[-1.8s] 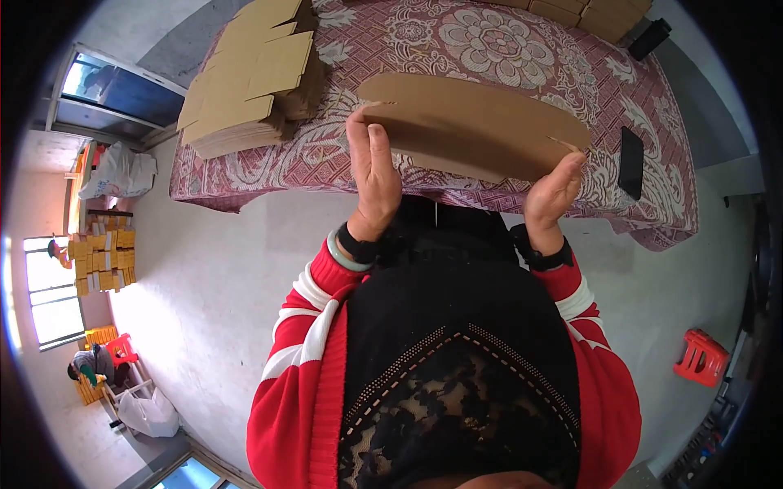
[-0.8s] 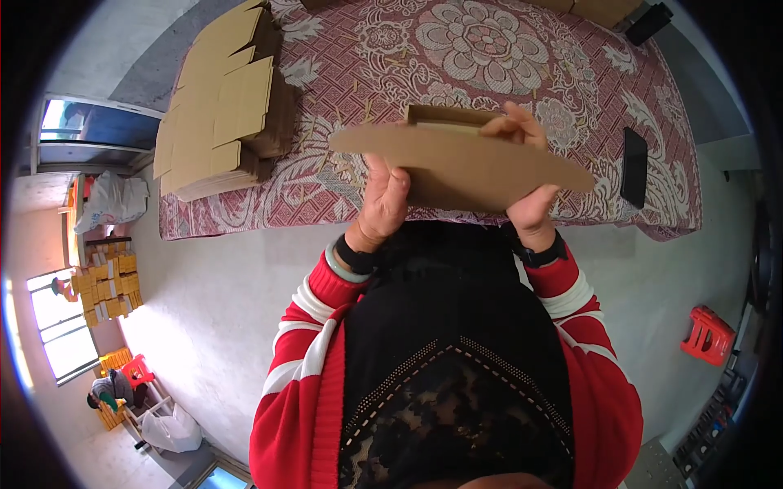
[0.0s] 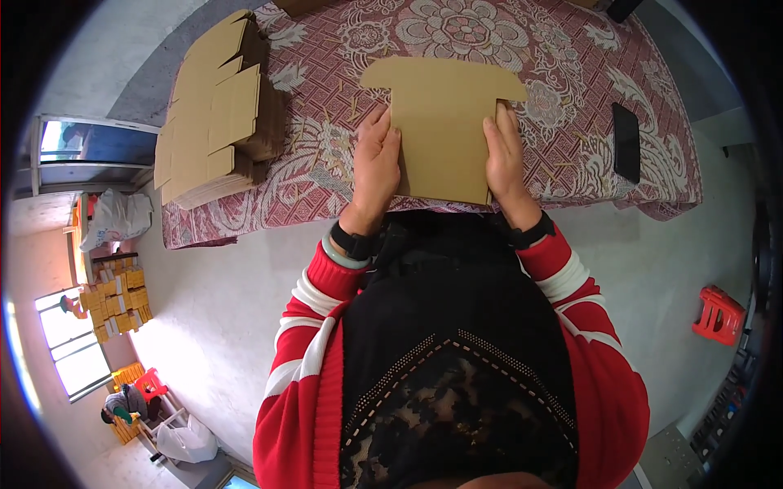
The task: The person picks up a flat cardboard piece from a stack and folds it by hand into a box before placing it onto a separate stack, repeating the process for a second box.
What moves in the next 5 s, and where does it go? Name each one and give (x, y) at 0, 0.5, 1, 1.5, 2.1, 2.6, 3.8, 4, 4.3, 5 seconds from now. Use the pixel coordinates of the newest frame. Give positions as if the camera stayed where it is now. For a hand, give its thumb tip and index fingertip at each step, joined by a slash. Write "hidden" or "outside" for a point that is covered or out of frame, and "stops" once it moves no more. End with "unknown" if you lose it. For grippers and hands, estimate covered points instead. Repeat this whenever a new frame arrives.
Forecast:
brown cardboard box: (443, 141) (441, 146) (441, 143) (439, 142) (443, 138) (439, 141) (424, 170) (424, 177) (432, 183) (433, 193)
left hand: (396, 127)/(396, 106) (403, 128)/(408, 105) (401, 126)/(414, 106) (395, 125)/(402, 106) (398, 109)/(404, 94) (393, 111)/(404, 115) (322, 195)/(355, 128) (313, 203)/(347, 141) (319, 204)/(355, 150) (325, 191)/(364, 154)
right hand: (489, 118)/(487, 92) (484, 121)/(485, 104) (488, 126)/(494, 101) (486, 141)/(488, 119) (490, 108)/(488, 107) (485, 143)/(485, 124) (556, 163)/(488, 109) (563, 175)/(494, 117) (561, 181)/(508, 126) (558, 161)/(499, 127)

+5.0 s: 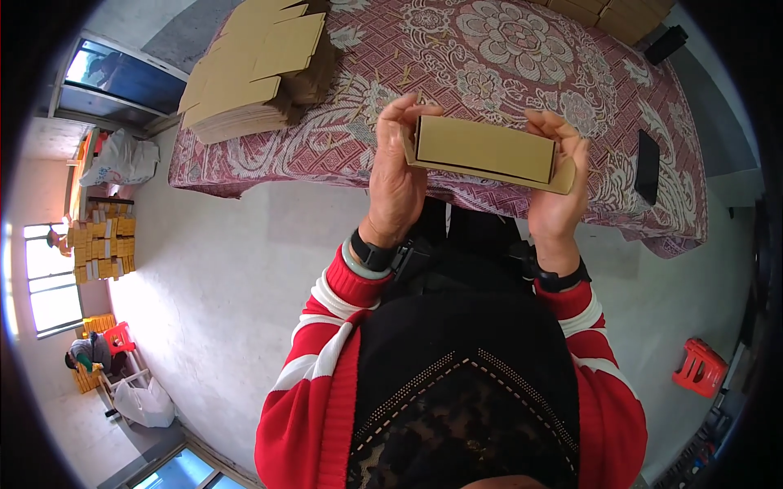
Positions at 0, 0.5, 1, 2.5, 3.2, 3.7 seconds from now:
left hand: (378, 123)/(423, 101) (400, 118)/(430, 98) (405, 119)/(436, 107) (372, 126)/(411, 111) (404, 142)/(429, 81) (405, 124)/(431, 87)
right hand: (600, 146)/(550, 109) (580, 140)/(542, 113) (579, 137)/(544, 122) unknown

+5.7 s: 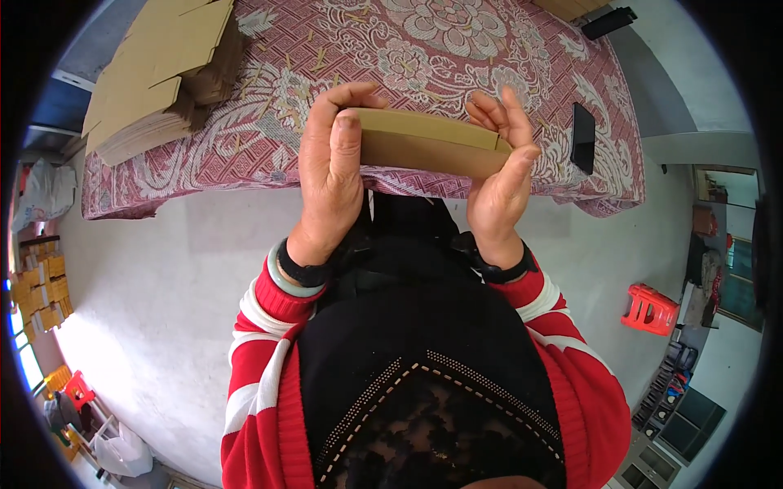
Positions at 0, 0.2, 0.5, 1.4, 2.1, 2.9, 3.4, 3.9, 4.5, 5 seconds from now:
brown cardboard box: (427, 142) (428, 136) (421, 129) (409, 108) (405, 94) outside outside outside outside outside
left hand: (348, 110)/(371, 89) (353, 97)/(373, 81) (358, 77)/(360, 57) (359, 52)/(385, 49) (361, 114)/(357, 89) outside outside outside unknown
right hand: (541, 153)/(511, 90) (527, 133)/(502, 84) (501, 101)/(494, 70) (481, 74)/(458, 56) (476, 47)/(453, 39) (476, 138)/(475, 134) (477, 142)/(475, 138) (477, 143)/(474, 139) (473, 138)/(471, 136) (659, 124)/(644, 92)

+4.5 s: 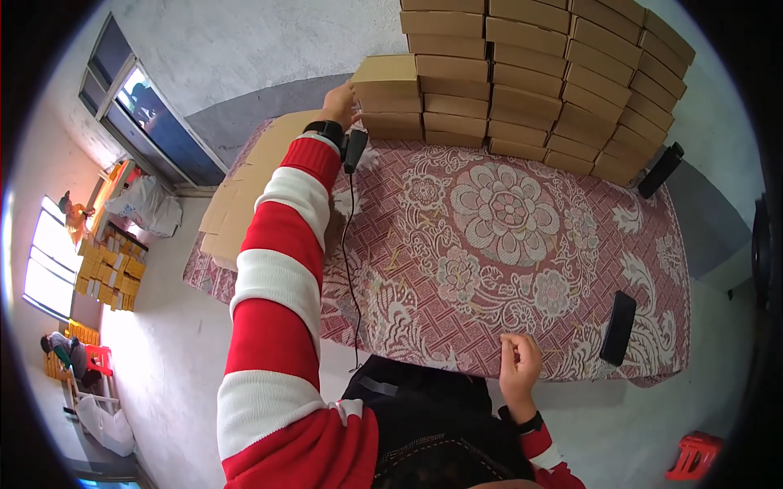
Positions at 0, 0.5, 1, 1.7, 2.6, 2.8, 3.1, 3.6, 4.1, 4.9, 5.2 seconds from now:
die-cut cardboard box blank: (254, 186) (254, 186) (254, 186) (254, 186) (254, 186) (254, 186) (257, 198) (259, 183) (260, 184) (418, 289) (458, 304)
left hand: (350, 79)/(357, 88) (270, 84)/(297, 80) (194, 256)/(216, 242) (239, 256)/(243, 254) (267, 248)/(272, 250) (225, 238)/(225, 236) (208, 228)/(208, 228) (213, 218)/(217, 217) (206, 218)/(215, 214) (313, 290)/(330, 270) (353, 273)/(372, 263)
right hand: (508, 341)/(507, 338) (595, 381)/(588, 354) outside/(555, 477) (342, 289)/(333, 278) (295, 251)/(303, 235) (295, 248)/(305, 229) (286, 255)/(299, 235) (270, 225)/(283, 205) (300, 225)/(287, 211) (522, 289)/(515, 276) (531, 297)/(520, 282)

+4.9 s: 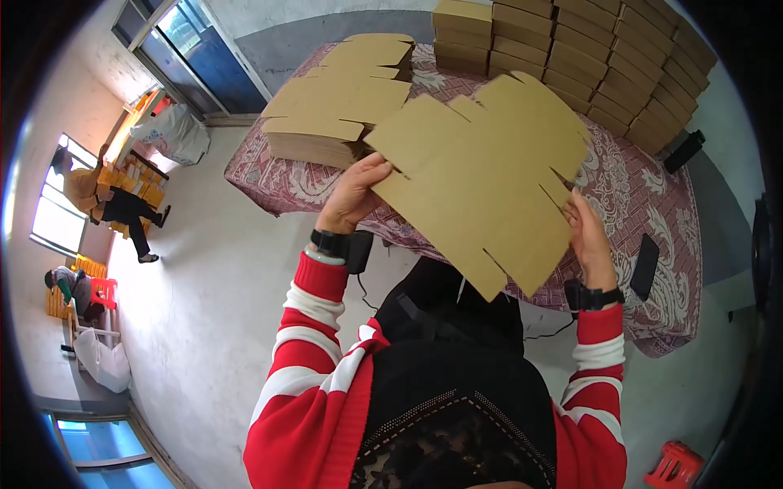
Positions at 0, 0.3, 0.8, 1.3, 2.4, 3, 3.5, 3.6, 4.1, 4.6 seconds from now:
die-cut cardboard box blank: (483, 177) (514, 202) (521, 212) (526, 229) (508, 216) (486, 225) (481, 222) (484, 225) (504, 228) (501, 226)
left hand: (386, 161)/(402, 150) (424, 155)/(440, 152) (447, 199)/(455, 185) (447, 211)/(452, 191) (441, 206)/(440, 176) (454, 213)/(453, 183) (459, 189)/(461, 176) (459, 187)/(459, 174) (463, 171)/(460, 153) (469, 162)/(469, 152)
right hand: (572, 193)/(563, 186) (577, 207)/(565, 197) (600, 250)/(584, 220) (562, 248)/(559, 222) (537, 255)/(545, 245) (517, 251)/(527, 226) (503, 250)/(516, 221) (504, 248)/(518, 220) (544, 267)/(541, 251) (519, 270)/(528, 243)

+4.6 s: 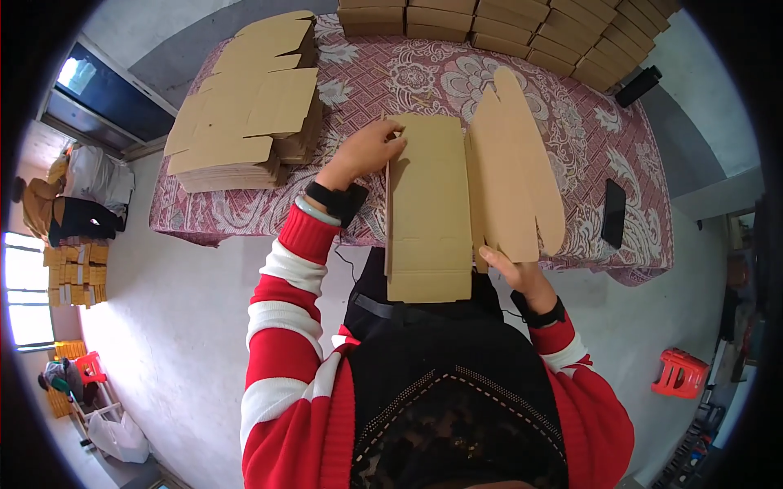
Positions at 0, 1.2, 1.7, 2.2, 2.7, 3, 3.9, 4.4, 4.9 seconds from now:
left hand: (403, 143)/(400, 129) (407, 159)/(403, 159) (401, 154)/(382, 121) (399, 160)/(378, 117) (405, 151)/(387, 120) (406, 155)/(397, 136) (422, 170)/(416, 150) (432, 158)/(418, 150) (447, 150)/(428, 145)
right hand: (484, 254)/(488, 223) (480, 122)/(455, 112) (464, 131)/(439, 128) (460, 132)/(442, 129) (468, 121)/(453, 119) (514, 161)/(494, 134) (478, 134)/(461, 130) (475, 131)/(457, 127) (467, 130)/(452, 126)

